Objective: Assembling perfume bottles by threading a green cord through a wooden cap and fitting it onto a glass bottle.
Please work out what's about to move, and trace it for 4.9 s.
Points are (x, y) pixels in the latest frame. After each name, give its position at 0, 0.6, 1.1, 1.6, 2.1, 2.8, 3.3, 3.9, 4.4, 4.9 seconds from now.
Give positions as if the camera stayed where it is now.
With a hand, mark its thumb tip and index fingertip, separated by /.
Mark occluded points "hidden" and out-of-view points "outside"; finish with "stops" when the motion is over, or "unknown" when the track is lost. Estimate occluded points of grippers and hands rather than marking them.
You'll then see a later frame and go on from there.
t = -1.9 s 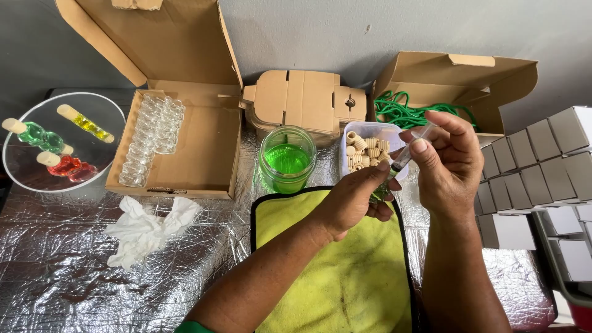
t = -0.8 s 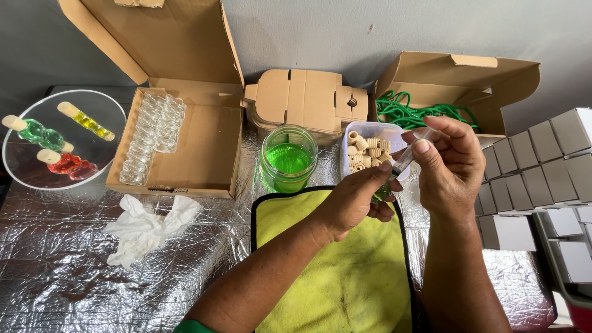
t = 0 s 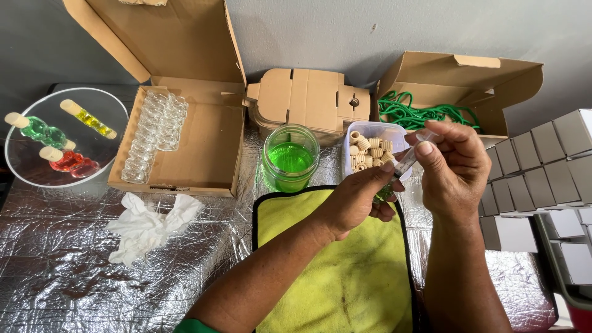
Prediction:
small glass perfume bottle with green liquid: (385, 191) (385, 188) (395, 193) (389, 187) (388, 185) (388, 186) (393, 196) (364, 219) stops
clear plastic syringe: (413, 154) (414, 164) (418, 169) (417, 166) (417, 166) (420, 166) (465, 148) (435, 145) (430, 151) (430, 151)
left hand: (390, 163)/(402, 185) (391, 199)/(392, 184) (406, 206)/(405, 189) (399, 195)/(396, 181) (398, 194)/(395, 180) (399, 196)/(395, 181) (402, 207)/(398, 190) (374, 228)/(372, 214) (370, 226)/(368, 215) (367, 230)/(368, 213)
right hand: (423, 144)/(432, 127) (417, 166)/(432, 143) (419, 172)/(428, 145) (420, 171)/(429, 148) (422, 170)/(431, 149) (425, 170)/(438, 149) (478, 145)/(490, 123) (437, 140)/(440, 125) (495, 114)/(491, 110) (439, 213)/(441, 194)

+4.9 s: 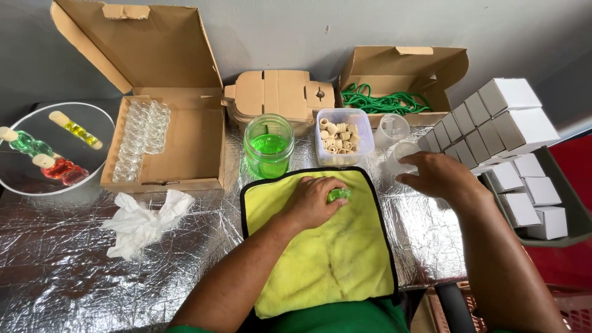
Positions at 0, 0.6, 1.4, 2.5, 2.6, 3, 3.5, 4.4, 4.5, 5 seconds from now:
tiny clear plastic stopper: hidden hidden hidden (404, 173) (405, 172) (402, 169) (385, 178) (340, 191) (339, 191) hidden
right hand: (403, 177)/(403, 163) (399, 174)/(398, 162) (405, 180)/(400, 173) (406, 176)/(401, 168) (407, 176)/(402, 167) (405, 175)/(399, 167) (383, 180)/(382, 175) (341, 194)/(341, 187) stops

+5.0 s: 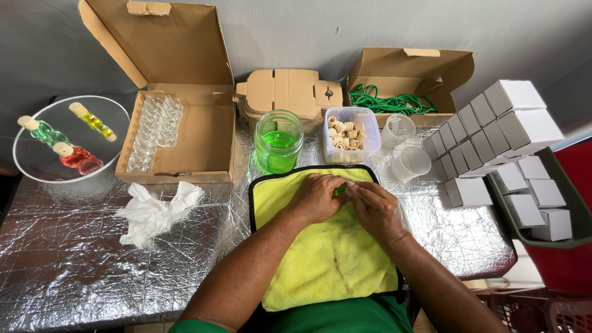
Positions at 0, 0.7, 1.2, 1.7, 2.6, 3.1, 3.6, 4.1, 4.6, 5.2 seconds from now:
small glass perfume bottle with green liquid: (339, 190) (340, 190) (344, 178) (344, 187) (384, 173) (352, 133) (276, 104) (374, 209) (258, 103) (294, 108)
left hand: (353, 195)/(349, 188) (353, 195)/(349, 186) (346, 189)/(344, 175) (351, 194)/(346, 184) (394, 188)/(403, 175) (370, 141)/(373, 133) (270, 106)/(268, 87) (384, 222)/(383, 221) (247, 101)/(248, 82) (287, 103)/(290, 86)
right hand: (349, 190)/(346, 185) (348, 190)/(345, 186) (356, 187)/(360, 166) (345, 197)/(349, 173) (348, 197)/(351, 197) (342, 196)/(345, 193) (340, 195)/(342, 184) (344, 195)/(344, 188) (340, 196)/(341, 185) (343, 196)/(340, 193)

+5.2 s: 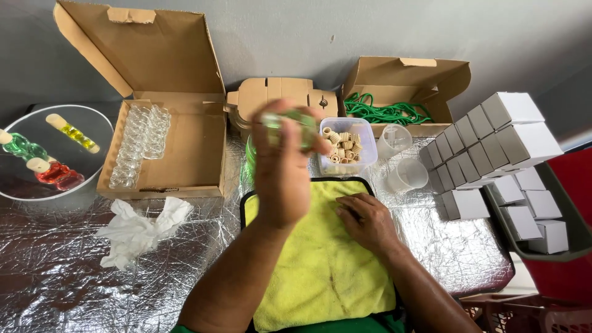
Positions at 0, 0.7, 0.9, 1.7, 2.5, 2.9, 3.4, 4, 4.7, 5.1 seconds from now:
small glass perfume bottle with green liquid: (290, 128) (323, 137) (242, 127) (257, 127) (258, 121) (364, 224) (328, 139) (298, 130) (295, 129) (319, 145)
left hand: (282, 123)/(285, 103) (325, 137)/(331, 117) (224, 129)/(231, 106) (241, 127)/(248, 106) (239, 121)/(242, 102) (373, 233)/(385, 229) (333, 136)/(342, 124) (271, 118)/(300, 109) (265, 115)/(295, 107) (385, 207)/(391, 218)

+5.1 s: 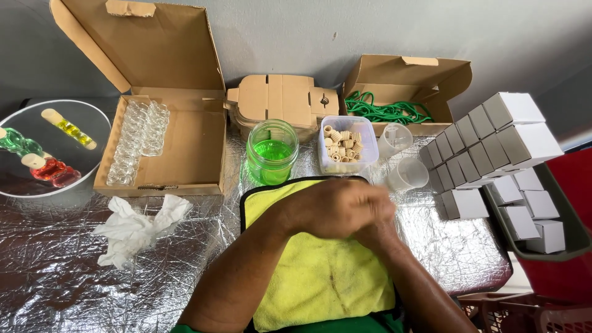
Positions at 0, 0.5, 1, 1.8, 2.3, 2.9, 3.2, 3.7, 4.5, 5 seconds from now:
small glass perfume bottle with green liquid: (324, 143) (357, 166) (279, 121) (272, 121) (324, 152) (381, 187) hidden hidden (365, 177) (285, 124)
left hand: (390, 206)/(395, 217) (357, 145)/(370, 171) (245, 108)/(279, 99) (235, 112)/(268, 98) (400, 248)/(397, 265) (375, 171)/(394, 184) (387, 203)/(402, 216) (393, 180)/(403, 201) (367, 157)/(381, 178) (254, 110)/(284, 104)
right hand: (339, 208)/(341, 204) (338, 209)/(339, 199) (340, 208)/(337, 199) (339, 208)/(337, 200) (410, 192)/(403, 199) (341, 208)/(339, 200) (345, 207)/(342, 199) (337, 208)/(335, 200) (341, 211)/(343, 202) (338, 209)/(336, 200)

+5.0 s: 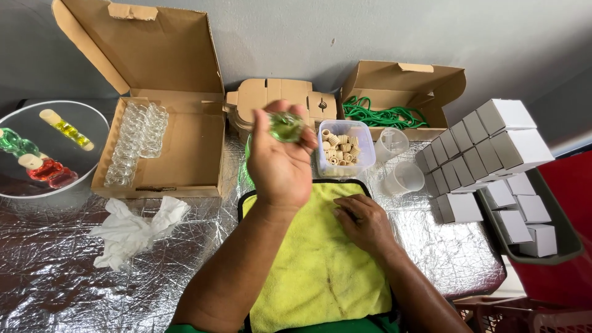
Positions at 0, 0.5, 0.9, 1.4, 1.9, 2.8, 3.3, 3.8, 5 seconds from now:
small glass perfume bottle with green liquid: (285, 127) (292, 129) (297, 131) (363, 172) hidden hidden (347, 165) (289, 126) hidden
left hand: (255, 112)/(284, 106) (385, 249)/(394, 264) (272, 112)/(300, 107) (355, 149)/(386, 164) (390, 221)/(388, 247) (384, 212)/(391, 228) (350, 133)/(366, 160) (262, 107)/(289, 105) (371, 194)/(377, 210)
right hand: (335, 212)/(333, 202) (338, 213)/(349, 211) (335, 212)/(334, 203) (337, 213)/(339, 207) (337, 214)/(340, 209) (334, 216)/(334, 207) (335, 211)/(333, 201) (335, 213)/(334, 203) (336, 212)/(343, 218)

